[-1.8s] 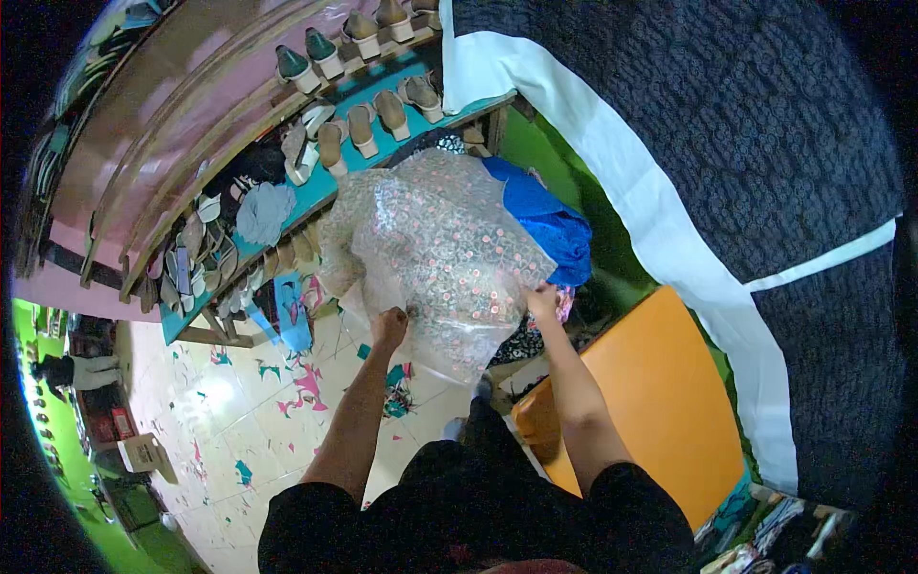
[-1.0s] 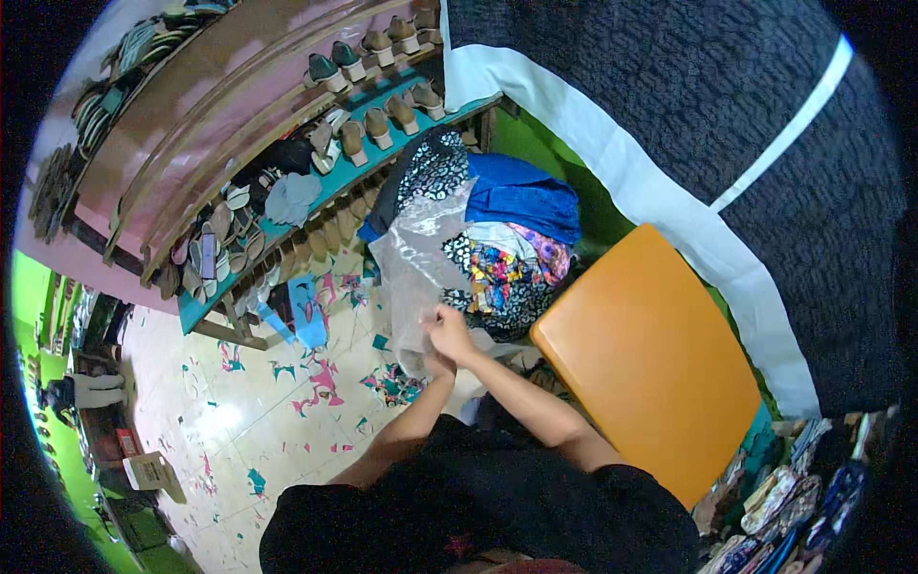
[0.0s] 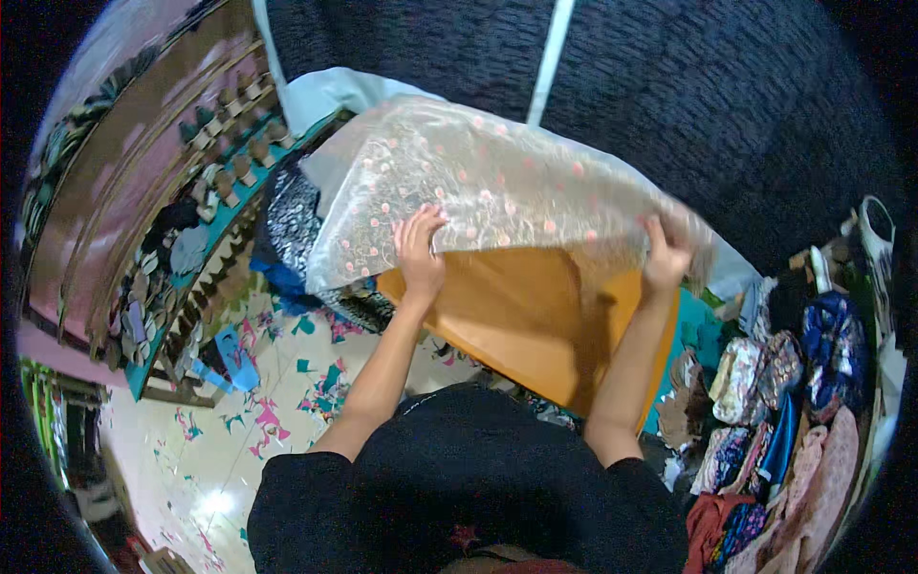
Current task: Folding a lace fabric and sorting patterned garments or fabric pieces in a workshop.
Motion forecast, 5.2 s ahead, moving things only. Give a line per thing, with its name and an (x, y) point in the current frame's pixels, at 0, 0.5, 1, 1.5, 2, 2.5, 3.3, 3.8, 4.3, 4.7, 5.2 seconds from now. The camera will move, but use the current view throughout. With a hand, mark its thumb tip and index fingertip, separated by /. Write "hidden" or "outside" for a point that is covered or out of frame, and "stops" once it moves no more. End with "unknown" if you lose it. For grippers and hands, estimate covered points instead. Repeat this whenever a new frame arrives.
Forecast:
beige sequined lace fabric: (495, 187) (519, 265) (489, 268) (484, 276) (452, 267) (494, 282) (519, 291) (525, 294) (517, 258) (479, 271) (485, 277)
left hand: (429, 243)/(439, 223) (446, 319)/(450, 312) (393, 341)/(403, 328) (321, 318)/(344, 310) (285, 243)/(302, 232) (332, 256)/(350, 244) (485, 301)/(463, 269) (482, 278)/(475, 269) (539, 179)/(537, 170) (514, 253)/(522, 242) (450, 182)/(452, 162)
right hand: (649, 215)/(655, 204) (574, 383)/(578, 381) (607, 400)/(602, 385) (573, 402)/(599, 408) (484, 334)/(505, 306) (539, 362)/(559, 338) (576, 365)/(596, 347) (562, 372)/(585, 355) (504, 302)/(502, 299) (570, 234)/(576, 173) (587, 248)/(592, 228)

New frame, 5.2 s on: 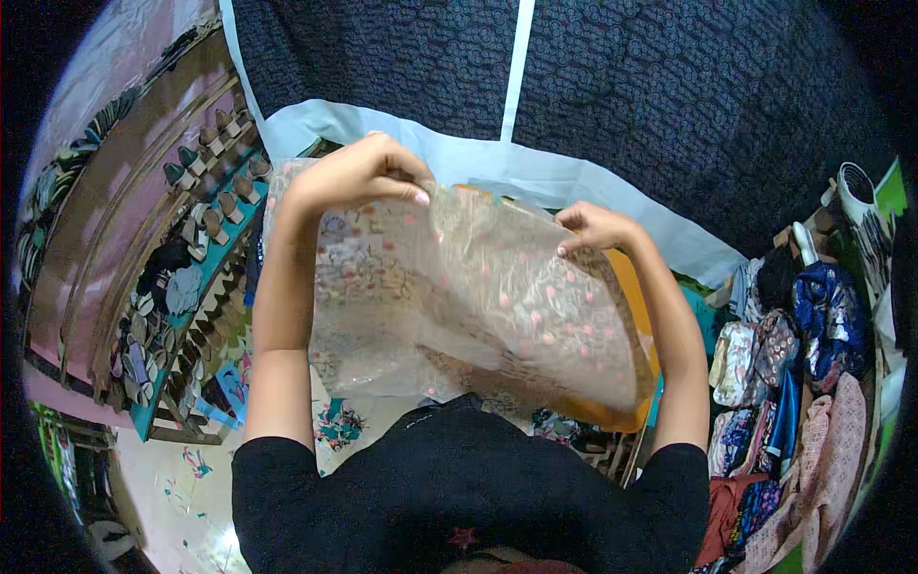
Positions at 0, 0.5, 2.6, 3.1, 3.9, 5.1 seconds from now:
beige sequined lace fabric: (466, 294) (579, 110) (516, 269) (521, 268) (491, 306) (517, 282)
left hand: (421, 209)/(421, 190) (545, 7)/(550, 2) (467, 309)/(462, 280) (451, 268)/(449, 275) (422, 303)/(425, 298) (467, 181)/(475, 177)
right hand: (563, 254)/(566, 234) (745, 121)/(748, 124) (556, 345)/(577, 327) (551, 354)/(563, 331) (520, 325)/(530, 323) (609, 260)/(595, 256)

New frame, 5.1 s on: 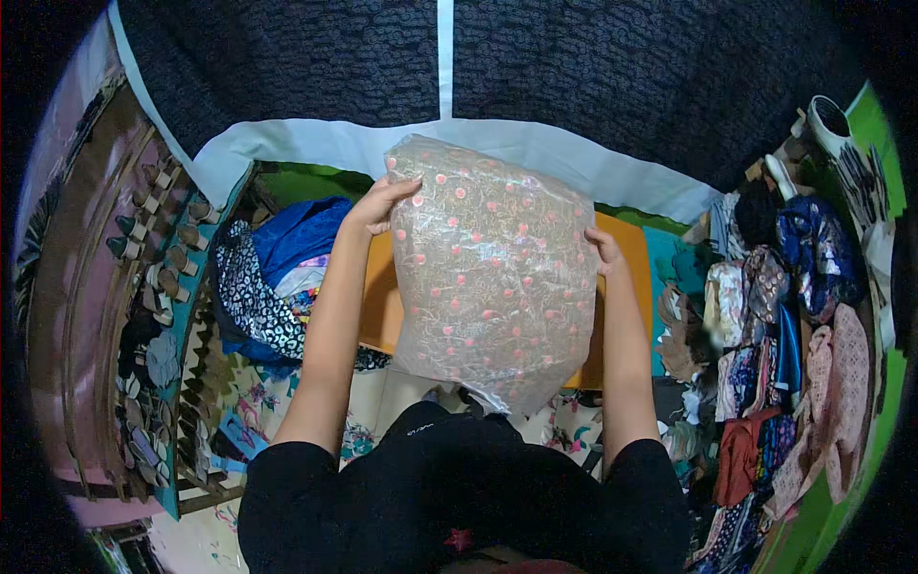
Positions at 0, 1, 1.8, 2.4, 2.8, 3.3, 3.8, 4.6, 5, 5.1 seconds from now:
beige sequined lace fabric: (495, 273) (606, 68) (491, 286) (488, 283) (491, 277) (493, 278) (486, 299) (489, 301) stops
left hand: (418, 180)/(426, 172) (462, 84)/(469, 65) (418, 328)/(407, 308) (450, 318)/(442, 286) (468, 322)/(447, 287) (490, 324)/(480, 285) (430, 279)/(435, 267) (422, 318)/(430, 305) (396, 356)/(424, 335) (395, 355)/(423, 335)
right hand: (585, 228)/(569, 225) (717, 206)/(712, 188) (557, 367)/(568, 361) (532, 337)/(550, 316) (540, 296)/(555, 285) (562, 205)/(561, 209) (560, 327)/(548, 321) (541, 325)/(545, 302) (541, 336)/(548, 312) (541, 337)/(548, 312)

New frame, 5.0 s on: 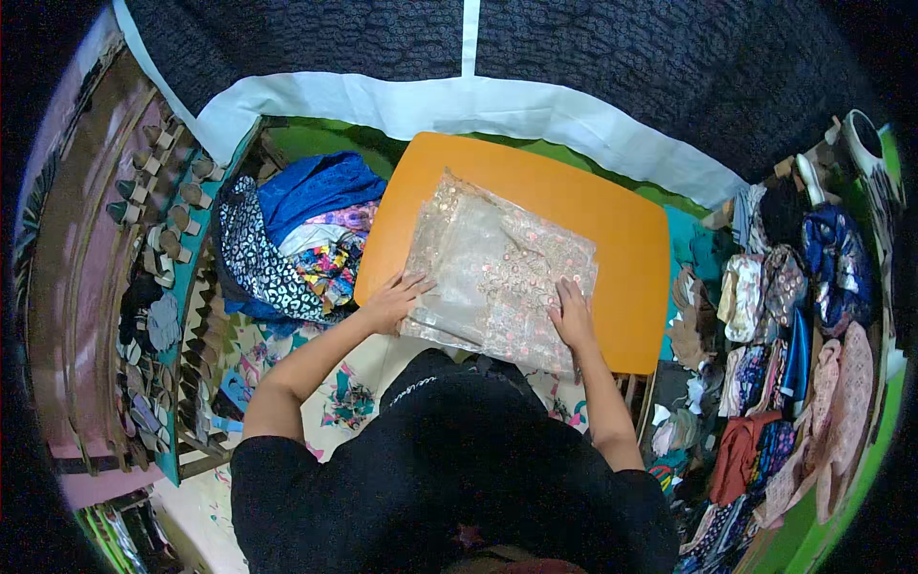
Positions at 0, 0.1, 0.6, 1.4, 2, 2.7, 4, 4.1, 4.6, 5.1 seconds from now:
beige sequined lace fabric: (499, 276) (500, 276) (488, 270) (508, 244) (506, 254) (455, 166) (487, 242) (490, 243) (513, 254) (515, 264)
left hand: (402, 322)/(432, 301) (401, 321)/(431, 301) (405, 256)/(408, 249) (512, 242)/(515, 210) (500, 254)/(509, 229) (433, 246)/(417, 208) (472, 230)/(460, 200) (482, 215)/(467, 188) (501, 231)/(484, 213) (452, 266)/(454, 280)
right hand: (553, 308)/(562, 284) (552, 309)/(561, 284) (588, 299)/(566, 298) (562, 305)/(578, 295) (509, 226)/(529, 199) (501, 189)/(497, 159) (502, 268)/(511, 261) (502, 271)/(509, 264) (502, 228)/(537, 187) (528, 243)/(543, 235)

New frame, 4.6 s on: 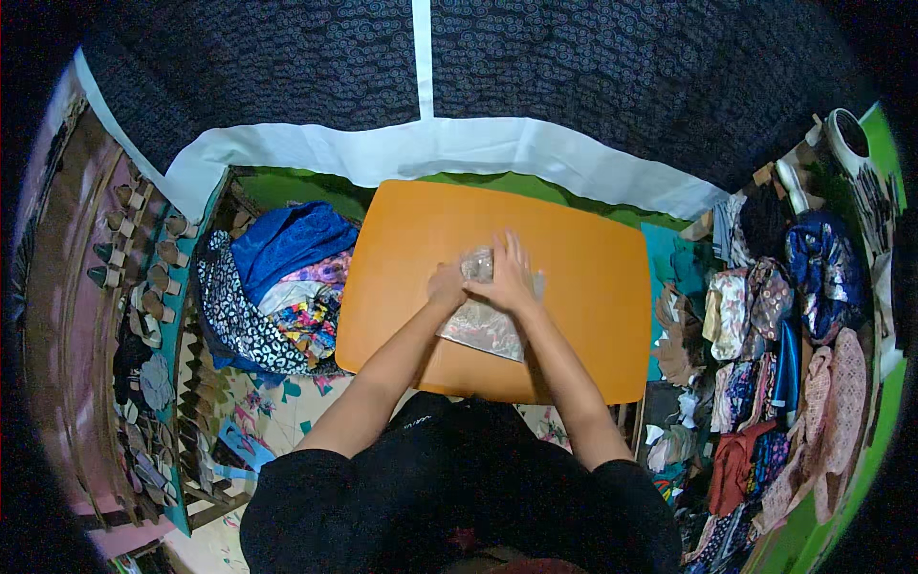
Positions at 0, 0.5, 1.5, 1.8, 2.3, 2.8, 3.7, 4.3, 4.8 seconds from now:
beige sequined lace fabric: (488, 304) (491, 311) (637, 530) outside outside outside outside outside outside
left hand: (474, 279)/(455, 262) (427, 322)/(431, 334) (595, 541)/(616, 500) outside/(648, 551) outside outside (728, 572)/(747, 560) outside outside
right hand: (473, 282)/(506, 235) (502, 290)/(517, 277) (610, 545)/(605, 528) outside outside outside outside outside outside

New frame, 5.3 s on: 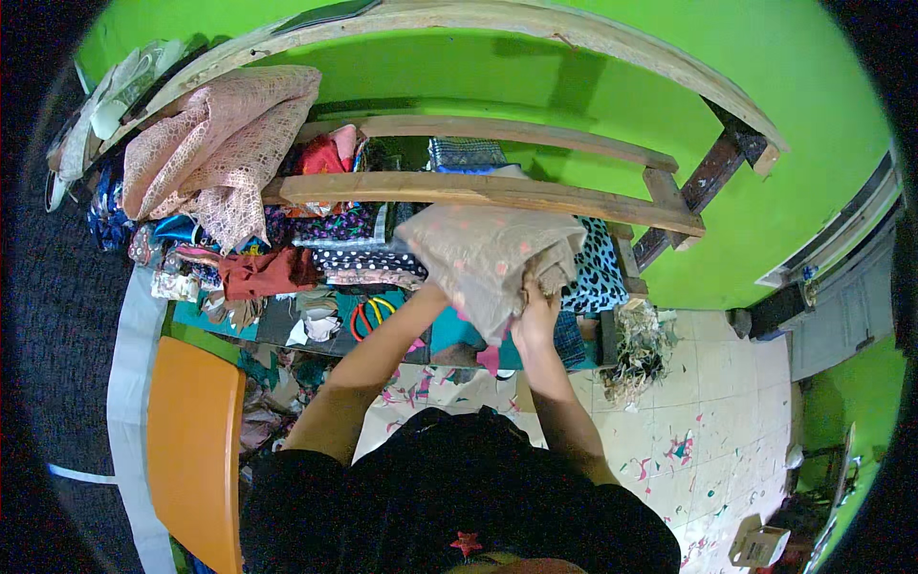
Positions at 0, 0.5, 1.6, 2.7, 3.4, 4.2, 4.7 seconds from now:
beige sequined lace fabric: (491, 255) (489, 205) (468, 207) (447, 218) hidden hidden hidden
left hand: (493, 261)/(501, 230) (482, 272)/(485, 243) (497, 282)/(491, 247) (343, 433)/(336, 427) (299, 570)/(298, 570) outside outside
right hand: (529, 274)/(541, 261) (489, 228)/(509, 229) (454, 168)/(485, 148) (354, 429)/(353, 428) (261, 538)/(261, 536) outside outside

